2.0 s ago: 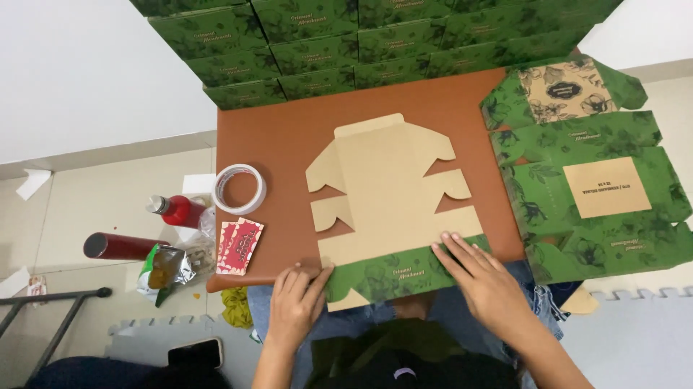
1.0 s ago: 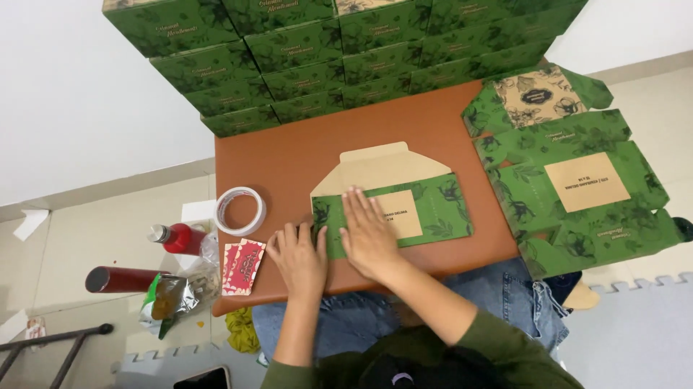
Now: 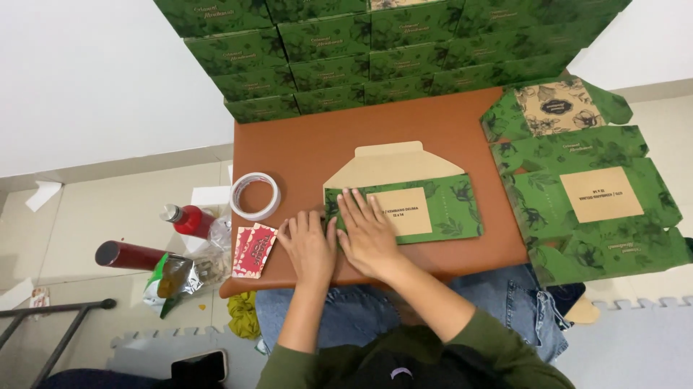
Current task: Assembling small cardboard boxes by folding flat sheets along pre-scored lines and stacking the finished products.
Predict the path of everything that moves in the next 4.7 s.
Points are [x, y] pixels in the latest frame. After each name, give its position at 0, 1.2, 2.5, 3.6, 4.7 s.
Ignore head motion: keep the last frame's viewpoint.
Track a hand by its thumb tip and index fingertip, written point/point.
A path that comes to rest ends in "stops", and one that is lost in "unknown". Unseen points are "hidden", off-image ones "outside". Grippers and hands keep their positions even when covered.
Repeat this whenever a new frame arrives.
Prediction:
green and brown cardboard box blank: [403, 199] [392, 206] [386, 204] [427, 203] [373, 211]
left hand: [336, 221]/[320, 220] [400, 212]/[368, 180] [400, 211]/[383, 180] [375, 228]/[361, 166] [345, 237]/[366, 207]
right hand: [338, 231]/[340, 197] [412, 258]/[435, 214] [422, 226]/[431, 197] [502, 216]/[506, 193] [359, 167]/[366, 143]

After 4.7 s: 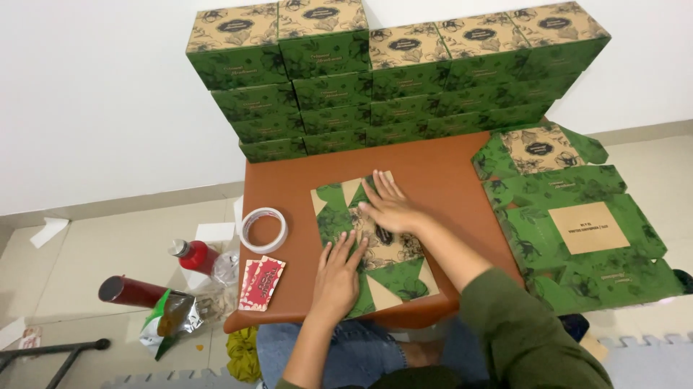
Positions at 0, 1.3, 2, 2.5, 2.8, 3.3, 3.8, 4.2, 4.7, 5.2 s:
green and brown cardboard box blank: [374, 243] [373, 242] [364, 244] [388, 212] [386, 192] [386, 208] stops
left hand: [348, 269]/[367, 240] [349, 267]/[367, 238] [346, 269]/[333, 231] [401, 300]/[402, 269] [370, 254]/[371, 220] [363, 291]/[372, 278] [371, 301]/[378, 285] [371, 300]/[377, 287] [409, 296]/[384, 280] [415, 279]/[391, 231]
right hand: [359, 202]/[364, 179] [369, 215]/[373, 186] [388, 292]/[399, 245] [437, 166]/[435, 157] [426, 181]/[423, 163] [459, 273]/[449, 267] [434, 310]/[421, 284] [431, 305]/[420, 275] [425, 273]/[413, 257] [427, 277]/[430, 253]

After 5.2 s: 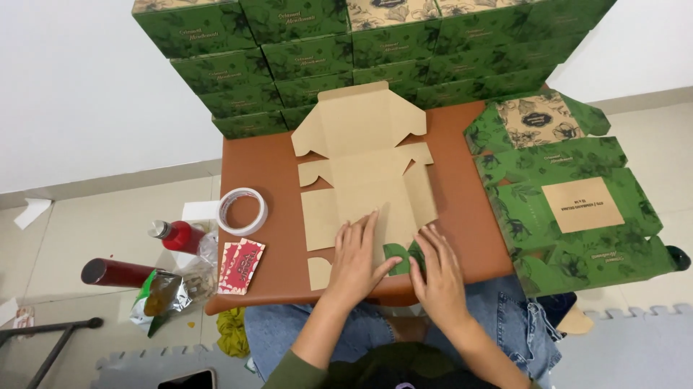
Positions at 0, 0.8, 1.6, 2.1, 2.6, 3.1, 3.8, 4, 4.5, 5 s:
left hand: [400, 260]/[375, 210] [400, 258]/[381, 220] [400, 258]/[381, 220] [398, 257]/[380, 219] [398, 258]/[380, 220] [358, 255]/[325, 236] [400, 292]/[370, 252] [383, 264]/[362, 228] [370, 280]/[340, 254] [384, 271]/[364, 237]
right hand: [412, 258]/[415, 232] [414, 239]/[395, 214] [397, 192]/[395, 170] [387, 192]/[392, 163] [378, 186]/[384, 162] [400, 257]/[402, 224] [403, 252]/[410, 218] [402, 255]/[404, 221] [405, 268]/[376, 254] [403, 270]/[380, 255]

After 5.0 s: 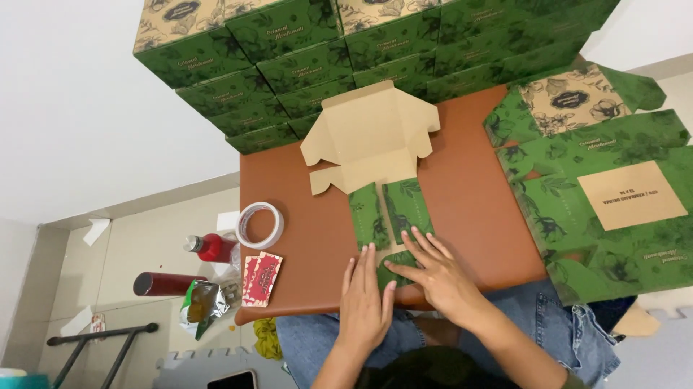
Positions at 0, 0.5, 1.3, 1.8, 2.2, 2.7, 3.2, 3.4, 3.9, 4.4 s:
green and brown cardboard box blank: [379, 182] [380, 183] [387, 213] [386, 214] [386, 212] [389, 213] [394, 217] [393, 215] [394, 217] [394, 220]
left hand: [393, 283]/[370, 249] [371, 209]/[362, 182] [378, 236]/[345, 205] [361, 199]/[347, 173] [356, 195]/[329, 172] [352, 177]/[347, 154] [344, 160]/[344, 142] [345, 158]/[343, 142] [346, 161]/[344, 143] [349, 165]/[351, 143]
right hand: [416, 280]/[390, 264] [418, 278]/[389, 264] [429, 309]/[398, 293] [431, 306]/[397, 292] [429, 305]/[398, 291] [430, 307]/[397, 291] [445, 209]/[438, 188] [426, 175]/[438, 158] [389, 152]/[388, 135] [399, 172]/[395, 159]

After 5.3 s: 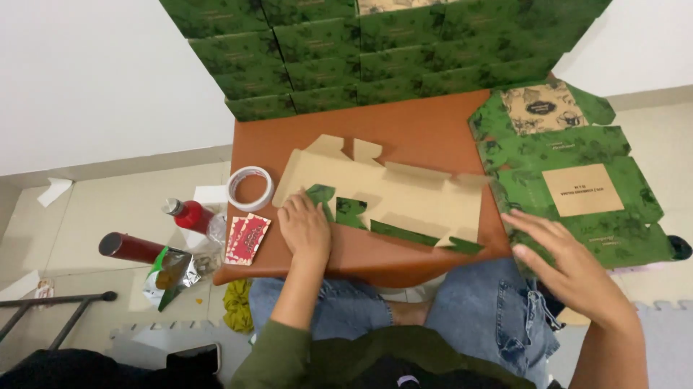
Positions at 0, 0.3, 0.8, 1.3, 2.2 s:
left hand: [318, 205]/[297, 188] [337, 234]/[324, 198] [414, 228]/[412, 230] [411, 228]/[411, 234] [416, 232]/[418, 237]
right hand: [516, 250]/[504, 218] [497, 253]/[494, 227] [466, 239]/[463, 236] [447, 233]/[440, 235] [442, 240]/[436, 238]

